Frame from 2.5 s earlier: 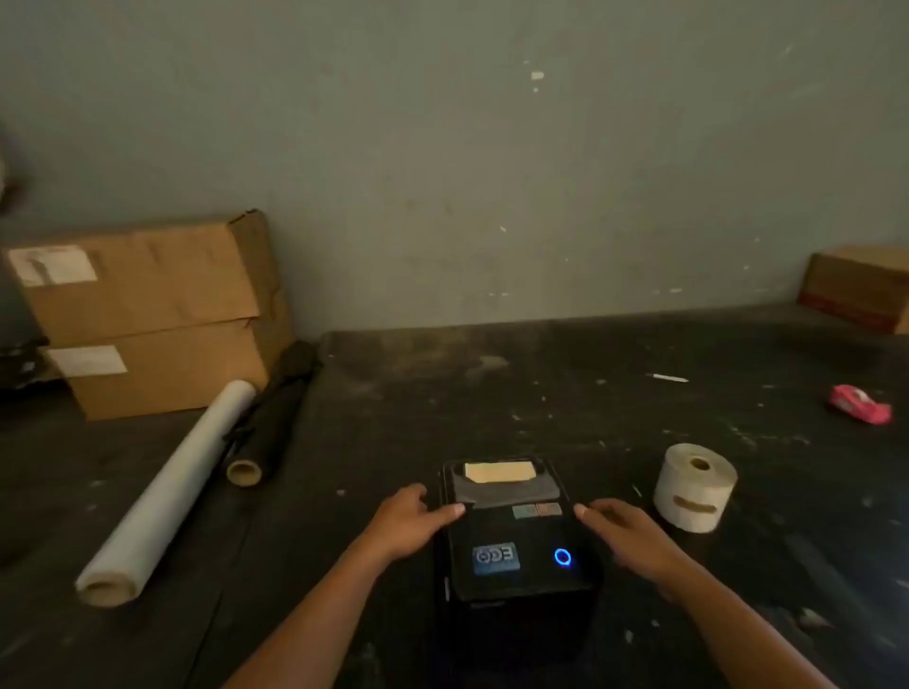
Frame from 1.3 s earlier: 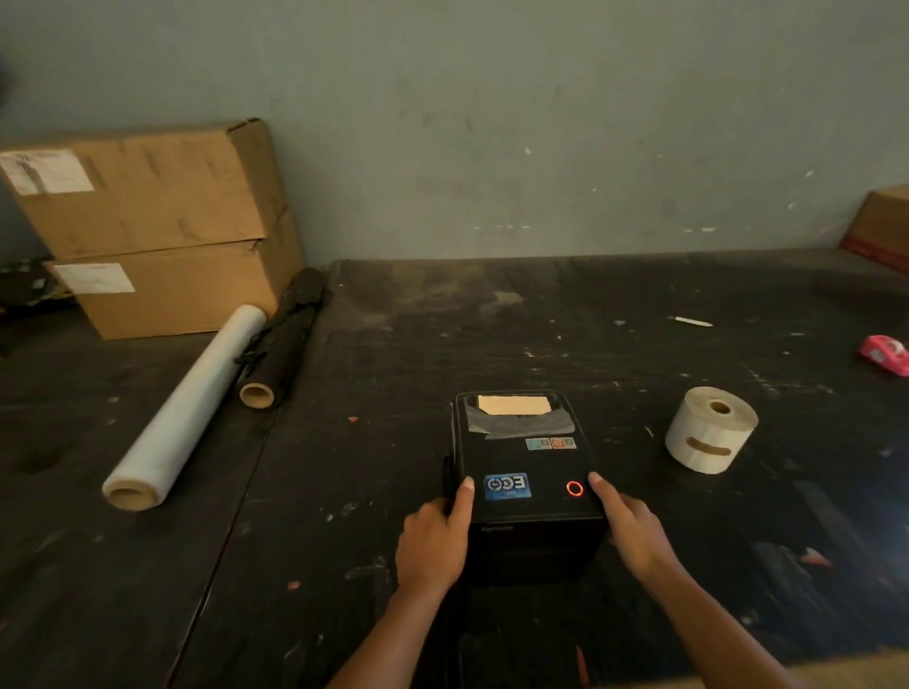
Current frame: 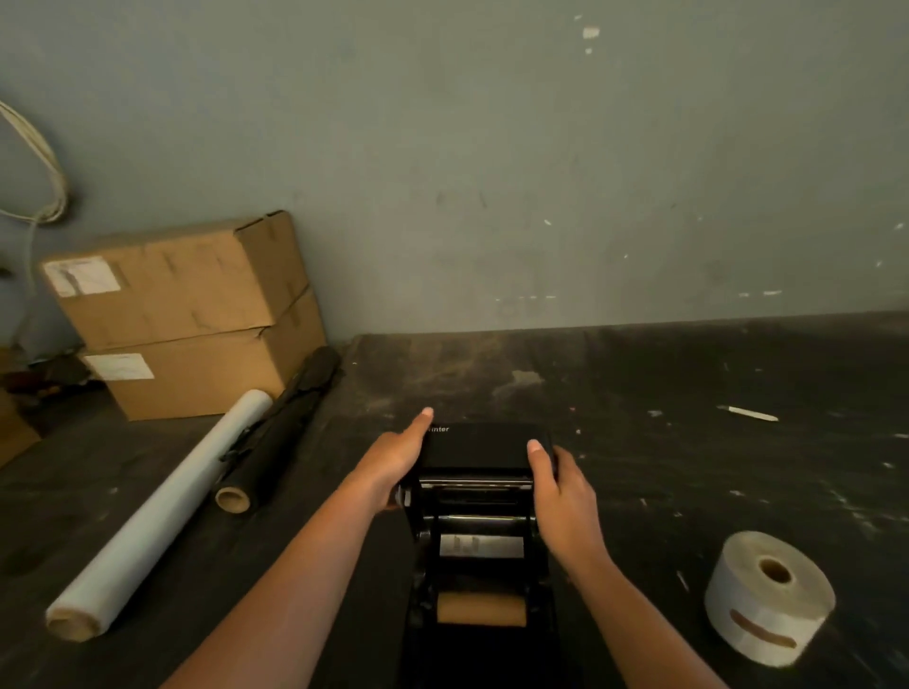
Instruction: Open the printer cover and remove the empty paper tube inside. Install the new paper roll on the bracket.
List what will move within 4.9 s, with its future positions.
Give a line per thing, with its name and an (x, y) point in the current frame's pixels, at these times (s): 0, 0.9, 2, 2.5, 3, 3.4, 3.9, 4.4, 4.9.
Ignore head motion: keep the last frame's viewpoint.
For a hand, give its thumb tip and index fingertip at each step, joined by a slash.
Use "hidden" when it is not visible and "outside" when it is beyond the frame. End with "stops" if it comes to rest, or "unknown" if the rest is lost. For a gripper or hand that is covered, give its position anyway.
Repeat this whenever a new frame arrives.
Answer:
empty brown cardboard tube: (481, 609) (477, 611) (463, 566) (621, 661) outside outside (748, 678) outside outside
black roll spindle with flange: (531, 609) (527, 614) (529, 577) (705, 686) outside outside (826, 671) outside outside
black spindle end disc: (432, 607) (431, 606) (386, 562) (530, 647) (695, 686) hidden hidden hidden hidden
left hand: (428, 408)/(428, 447) (448, 550)/(453, 568) (430, 520)/(441, 554) (562, 602)/(572, 594) (690, 683)/(670, 655) outside/(629, 681) (699, 656)/(689, 640) outside outside
right hand: (535, 439)/(529, 447) (521, 623)/(541, 582) (544, 572)/(551, 524) (723, 672)/(699, 643) outside outside/(840, 687) (875, 677)/(839, 658) outside outside

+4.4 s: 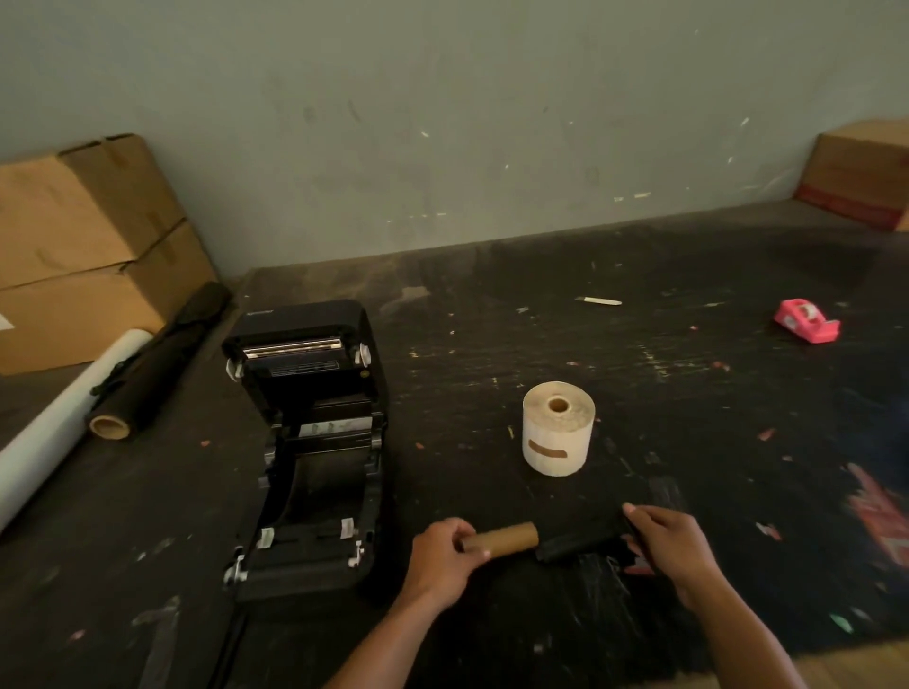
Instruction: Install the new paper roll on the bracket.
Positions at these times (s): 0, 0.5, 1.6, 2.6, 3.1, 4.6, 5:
white label paper roll: (557, 428) (557, 428) (557, 428) (554, 427) (539, 410) (531, 419) (500, 414)
small brown tape strip: (548, 450) (548, 450) (548, 450) (542, 448) (539, 398) (577, 338) (570, 387)
left hand: (487, 544)/(481, 524) (486, 568)/(479, 539) (217, 312)/(222, 314) (521, 439)/(518, 406) (527, 374)/(513, 394) (513, 383)/(507, 409) (472, 389)/(481, 411)
right hand: (626, 509)/(620, 509) (619, 517)/(615, 518) (397, 343)/(419, 327) (551, 446)/(557, 398) (556, 391)/(561, 398) (594, 329)/(587, 333) (558, 425)/(555, 427)

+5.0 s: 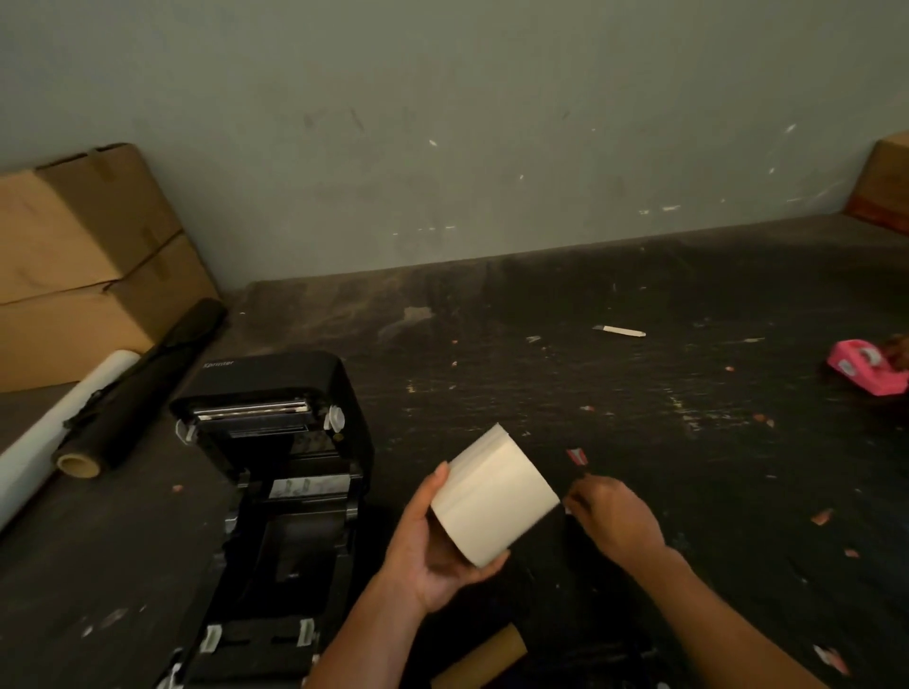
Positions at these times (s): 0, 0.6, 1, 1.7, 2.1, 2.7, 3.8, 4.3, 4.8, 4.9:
black roll spindle with flange: (596, 661) (596, 661) (581, 654) (543, 472) (496, 508) (436, 535) (555, 628) (596, 651) (598, 642) (599, 640)
white label paper roll: (494, 494) (456, 494) (442, 534) (388, 548) (364, 568) (314, 608) (641, 687) outside (695, 683) (696, 680)
small brown tape strip: (582, 462) (571, 524) stops
left hand: (459, 472)/(473, 486) (406, 473)/(441, 475) (400, 498)/(439, 503) (353, 505)/(415, 498) (336, 521)/(400, 503) (327, 542)/(395, 515) (442, 635)/(434, 581) (446, 628)/(445, 602) stops
right hand: (566, 499)/(563, 499) (618, 567)/(639, 572) (601, 626)/(628, 623) (569, 433)/(612, 404) (516, 471)/(552, 432) (349, 592)/(418, 511) (687, 671)/(671, 617) (732, 676)/(708, 629) (725, 663)/(719, 613) (724, 661)/(722, 611)

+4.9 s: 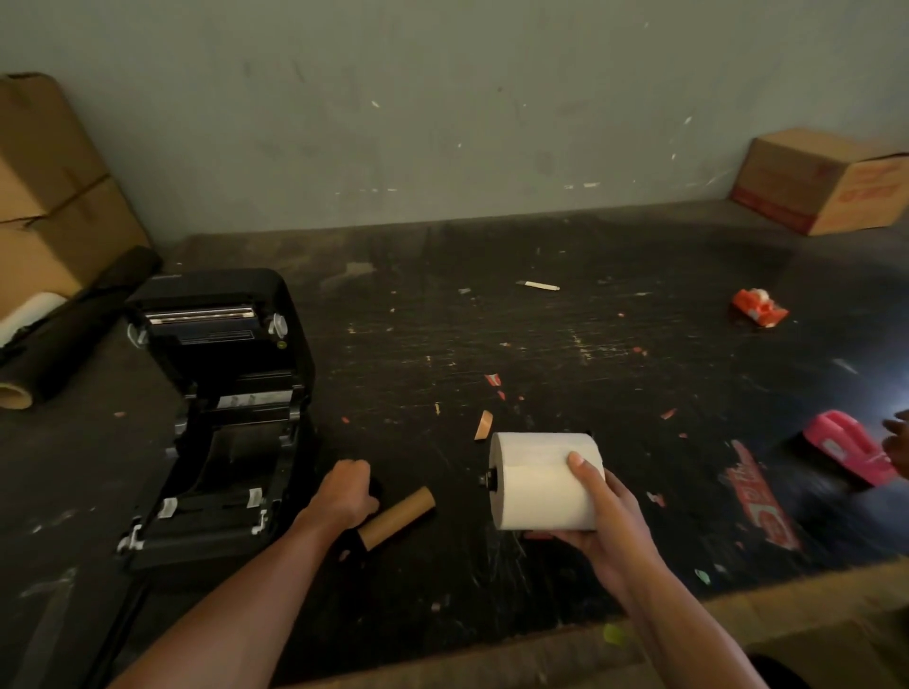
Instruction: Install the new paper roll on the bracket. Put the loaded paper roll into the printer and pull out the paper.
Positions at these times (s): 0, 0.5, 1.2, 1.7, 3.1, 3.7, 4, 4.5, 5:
black roll spindle with flange: (490, 480) (459, 453) (402, 413) (472, 396) (200, 365) (235, 413) (252, 418) (272, 424) (275, 428)
black spindle end disc: (372, 494) (399, 430) (402, 410) (345, 414) (80, 408) (133, 417) (158, 420) (184, 429) (189, 436)
white label paper roll: (547, 482) (516, 455) (464, 418) (412, 407) (145, 385) (184, 418) (205, 426) (228, 434) (233, 438)
left hand: (375, 497)/(374, 483) (400, 413)/(400, 397) (396, 413)/(387, 377) (342, 385)/(371, 385) (77, 388)/(111, 364) (138, 413)/(153, 380) (161, 422)/(171, 389) (192, 432)/(191, 400) (197, 443)/(194, 410)
right hand: (564, 465)/(579, 458) (535, 438)/(543, 434) (480, 407)/(504, 384) (419, 400)/(464, 361) (210, 358)/(199, 356) (241, 420)/(242, 414) (257, 422)/(262, 421) (275, 427)/(271, 421) (277, 432)/(271, 422)

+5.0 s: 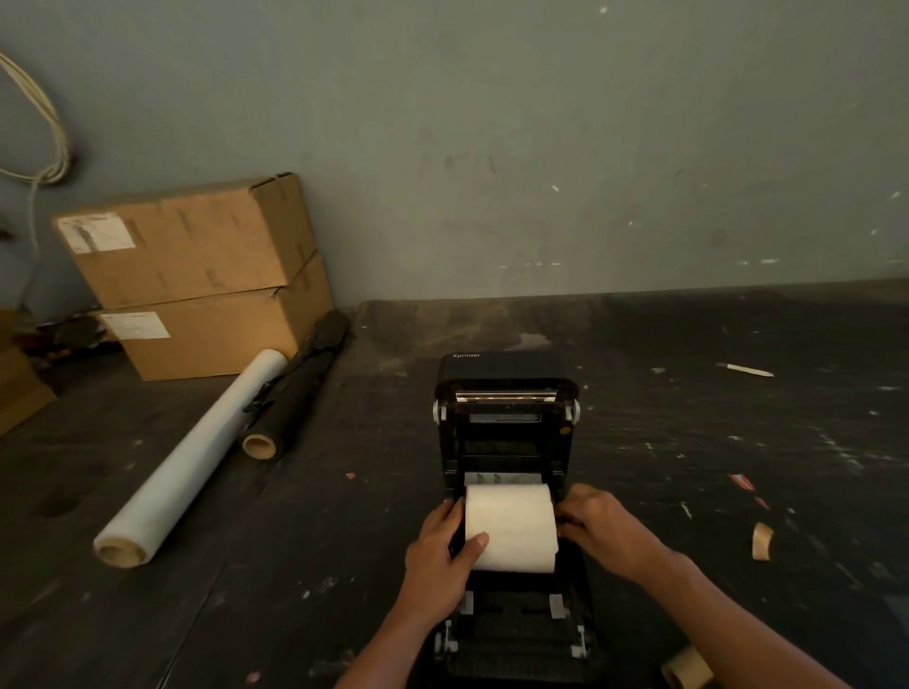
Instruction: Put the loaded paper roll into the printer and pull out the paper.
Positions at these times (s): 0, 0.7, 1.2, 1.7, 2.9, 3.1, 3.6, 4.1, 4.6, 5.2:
white label paper roll: (510, 527) (509, 529) (510, 529) (512, 534) (509, 541) (510, 541) (509, 539) (510, 542) stops
left hand: (482, 529)/(465, 489) (479, 535)/(458, 508) (476, 536)/(471, 544) (476, 571)/(472, 559) (480, 579)/(470, 584) (471, 579)/(467, 578) (472, 583)/(465, 564) (483, 591)/(477, 570) (486, 623)/(492, 615) (483, 627)/(483, 632)
right hand: (557, 526)/(542, 513) (548, 545)/(551, 531) (551, 564)/(551, 549) (551, 581)/(546, 588) (548, 578)/(546, 583) (549, 580)/(549, 580) (520, 604)/(513, 589) (527, 624)/(515, 609) (519, 638)/(515, 630) (555, 612)/(557, 616)

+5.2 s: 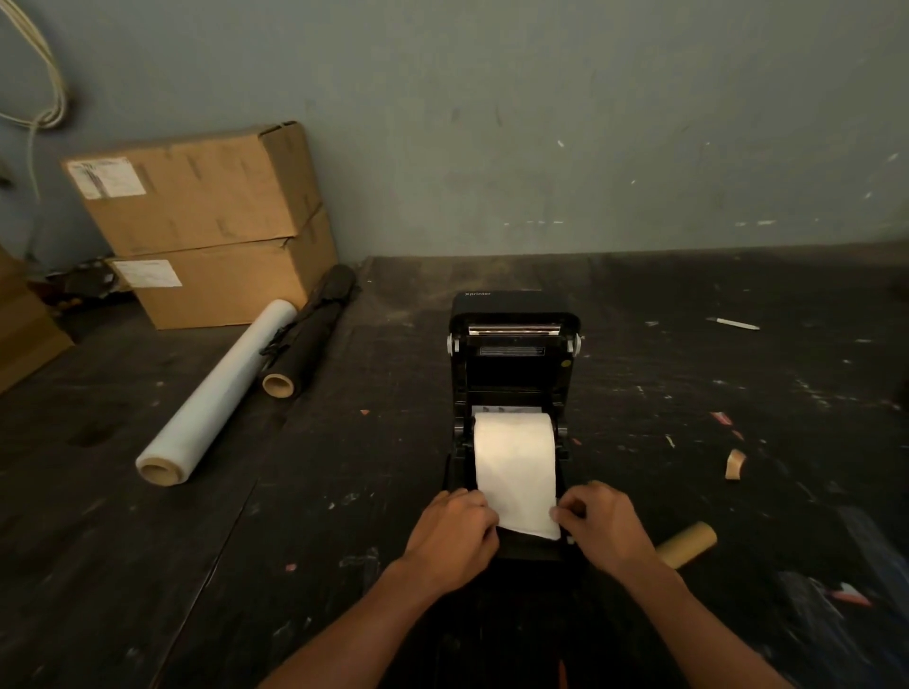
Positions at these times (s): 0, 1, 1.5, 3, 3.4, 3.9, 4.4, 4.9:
left hand: (492, 521)/(491, 528) (533, 514)/(538, 486) (535, 516)/(538, 487) (490, 520)/(499, 520) (487, 542)/(486, 550) (498, 554)/(494, 548) (487, 491)/(482, 493) (479, 494)/(458, 492)
right hand: (553, 512)/(555, 514) (545, 521)/(552, 522) (544, 518)/(552, 525) (543, 528)/(534, 525) (548, 550)/(538, 549) (547, 532)/(540, 525) (512, 516)/(504, 492) (516, 525)/(505, 495)

